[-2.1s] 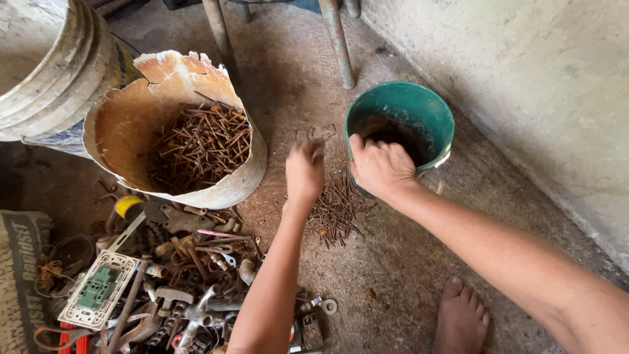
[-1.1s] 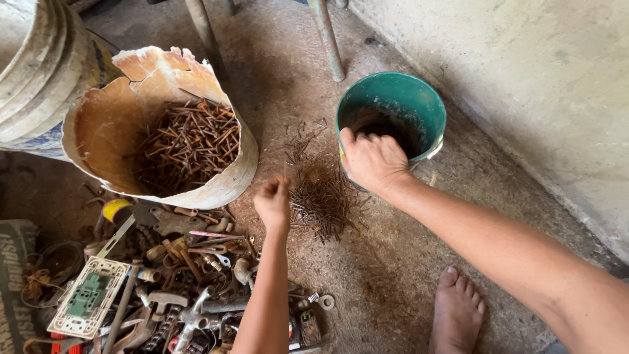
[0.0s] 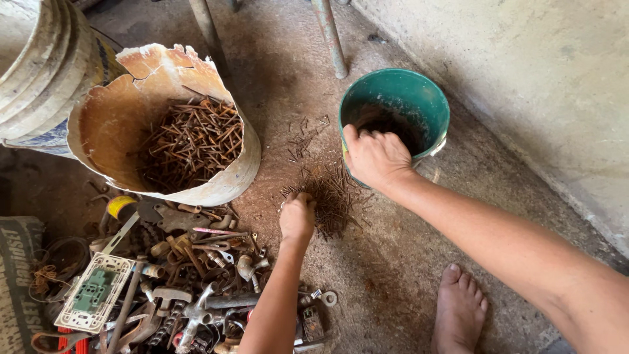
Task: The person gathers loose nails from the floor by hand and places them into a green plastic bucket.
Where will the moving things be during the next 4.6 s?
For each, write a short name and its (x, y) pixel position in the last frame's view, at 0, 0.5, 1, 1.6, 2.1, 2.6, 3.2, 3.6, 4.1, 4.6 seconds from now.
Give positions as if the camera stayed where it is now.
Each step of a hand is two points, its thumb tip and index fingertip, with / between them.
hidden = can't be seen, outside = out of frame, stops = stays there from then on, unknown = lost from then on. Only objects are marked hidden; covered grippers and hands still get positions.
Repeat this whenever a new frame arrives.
green plastic bucket: (393, 121) (394, 122) (395, 121) (399, 122) (404, 101) (405, 101) (412, 113) (394, 105) stops
left hand: (313, 203)/(308, 199) (298, 191)/(300, 191) (291, 184)/(292, 188) (308, 108)/(305, 102) (303, 136)/(282, 117) (326, 177)/(324, 158) (263, 163)/(261, 134) (219, 180)/(201, 139) (221, 173)/(218, 164) (230, 173)/(228, 165)
right hand: (349, 151)/(359, 140) (350, 151)/(359, 139) (354, 149)/(360, 139) (362, 149)/(363, 137) (400, 152)/(402, 139) (395, 150)/(401, 136) (397, 156)/(403, 134) (335, 177)/(338, 176) (346, 185)/(349, 180) (253, 116)/(258, 110)

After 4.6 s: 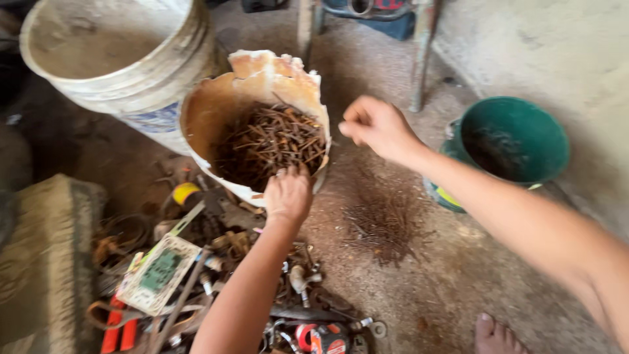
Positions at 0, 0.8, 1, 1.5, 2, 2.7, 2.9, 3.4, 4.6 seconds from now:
left hand: (305, 180)/(302, 172) (314, 171)/(301, 169) (316, 176)/(306, 174) (309, 178)/(303, 177) (312, 175)/(298, 178) (318, 181)/(302, 176) stops
right hand: (346, 131)/(352, 126) (404, 139)/(396, 111) (399, 163)/(385, 144) (376, 164)/(379, 142) (400, 208)/(392, 206) (389, 224)/(387, 222) (399, 215)/(396, 214) (490, 157)/(487, 156) (437, 184)/(437, 182)

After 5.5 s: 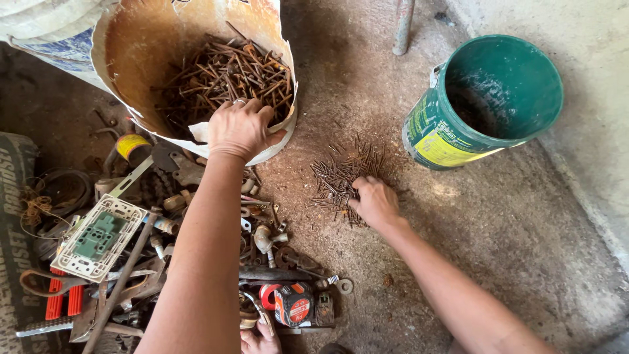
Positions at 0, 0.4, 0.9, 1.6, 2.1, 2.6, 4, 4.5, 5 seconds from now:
left hand: (283, 136)/(266, 119) (284, 136)/(268, 116) (279, 137)/(260, 123) (285, 137)/(267, 117) (286, 140)/(267, 119) (285, 139)/(267, 118) (309, 155)/(307, 121) (311, 182)/(325, 173) (307, 187)/(323, 183)
right hand: (352, 196)/(357, 189) (337, 188)/(342, 179) (341, 187)/(336, 189) (399, 143)/(396, 143) (370, 185)/(375, 176) (398, 161)/(396, 155) (366, 166)/(369, 158) (377, 167)/(377, 159) (458, 114)/(459, 105)

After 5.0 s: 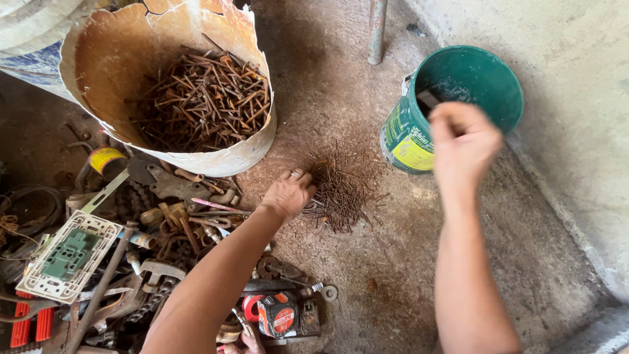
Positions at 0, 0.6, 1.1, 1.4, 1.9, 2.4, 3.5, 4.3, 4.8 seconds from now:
green plastic bucket: (453, 103) (436, 94) (425, 95) (432, 97) (433, 100) (440, 97) stops
left hand: (292, 196)/(308, 191) (358, 106)/(351, 103) (369, 99)/(366, 84) (335, 153)/(334, 149) (342, 153)/(338, 155) (443, 68)/(433, 68) (328, 189)/(326, 189) (348, 137)/(346, 126) (326, 204)/(323, 192)
right hand: (431, 120)/(431, 112) (407, 140)/(415, 132) (407, 147)/(415, 133) (413, 148)/(423, 134) (411, 147)/(427, 137) (416, 163)/(438, 144) (352, 197)/(355, 197) (418, 117)/(420, 116) (348, 198)/(341, 190)

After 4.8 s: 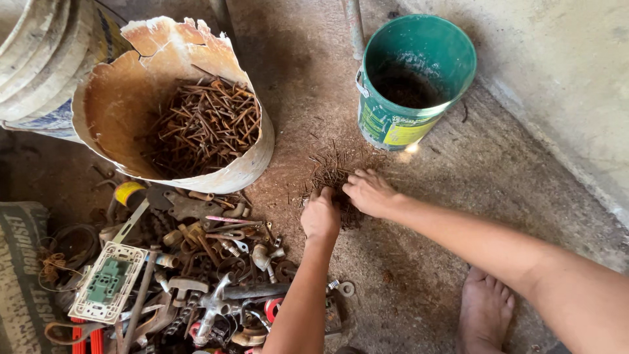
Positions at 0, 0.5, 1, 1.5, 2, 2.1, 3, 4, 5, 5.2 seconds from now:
small bunch of rusty nails: hidden hidden hidden hidden (322, 194) (325, 196) (378, 74) hidden hidden hidden
small bunch of rusty nails: hidden hidden hidden hidden (335, 186) (336, 186) (420, 83) hidden hidden hidden
left hand: (334, 204)/(330, 193) (331, 194)/(331, 192) (326, 195)/(318, 182) (327, 198)/(321, 185) (319, 197)/(317, 193) (325, 201)/(322, 191) (395, 59)/(389, 60) (317, 205)/(316, 185) (319, 202)/(322, 193) (323, 196)/(321, 194)
right hand: (357, 195)/(350, 189) (355, 191)/(352, 189) (355, 177)/(347, 172) (351, 182)/(350, 178) (349, 187)/(340, 188) (347, 185)/(341, 181) (408, 80)/(418, 79) (340, 192)/(329, 180) (351, 187)/(346, 184) (359, 184)/(355, 186)

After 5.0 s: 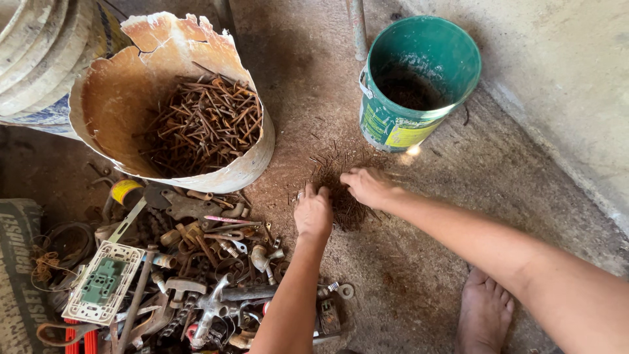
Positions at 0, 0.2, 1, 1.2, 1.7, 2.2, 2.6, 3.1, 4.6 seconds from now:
small bunch of rusty nails: (326, 194) (322, 196) (375, 67) (384, 72) hidden hidden hidden hidden hidden
small bunch of rusty nails: (347, 187) (349, 187) (413, 101) (423, 94) hidden hidden hidden hidden hidden
left hand: (321, 204)/(323, 195) (325, 197)/(322, 195) (381, 63)/(375, 57) (398, 72)/(388, 55) (310, 179)/(306, 178) (297, 201)/(276, 197) (304, 200)/(297, 195) (317, 198)/(309, 200) (302, 208)/(295, 199)
right hand: (353, 189)/(348, 186) (361, 186)/(357, 188) (404, 96)/(408, 94) (417, 94)/(421, 88) (352, 182)/(352, 182) (355, 191)/(358, 192) (367, 181)/(363, 184) (363, 185)/(363, 187) (368, 200)/(368, 192)

